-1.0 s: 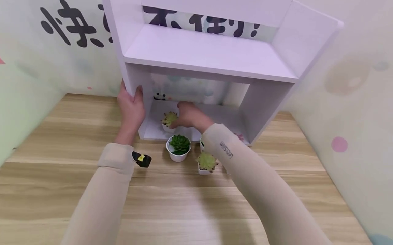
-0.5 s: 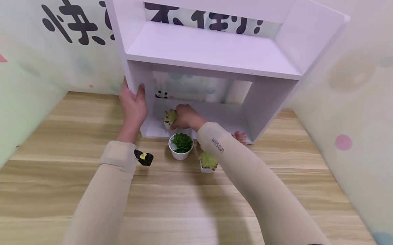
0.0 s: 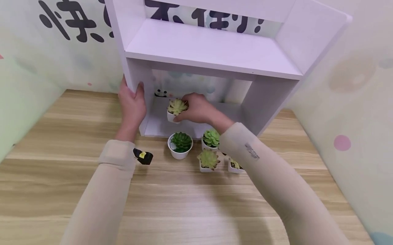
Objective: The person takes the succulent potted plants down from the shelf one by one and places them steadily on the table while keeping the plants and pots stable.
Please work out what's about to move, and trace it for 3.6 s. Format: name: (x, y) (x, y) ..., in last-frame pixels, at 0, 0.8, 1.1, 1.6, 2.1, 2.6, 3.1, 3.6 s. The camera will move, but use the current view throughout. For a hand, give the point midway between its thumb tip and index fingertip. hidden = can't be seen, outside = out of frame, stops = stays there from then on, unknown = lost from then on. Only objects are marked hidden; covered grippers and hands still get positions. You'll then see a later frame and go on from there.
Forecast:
yellow-green succulent in square white pot: (176, 110) (178, 163) (175, 167) (172, 169) (173, 167) (174, 163) (177, 161) (178, 161)
right hand: (177, 114) (177, 164) (174, 168) (172, 169) (174, 167) (176, 161) stops

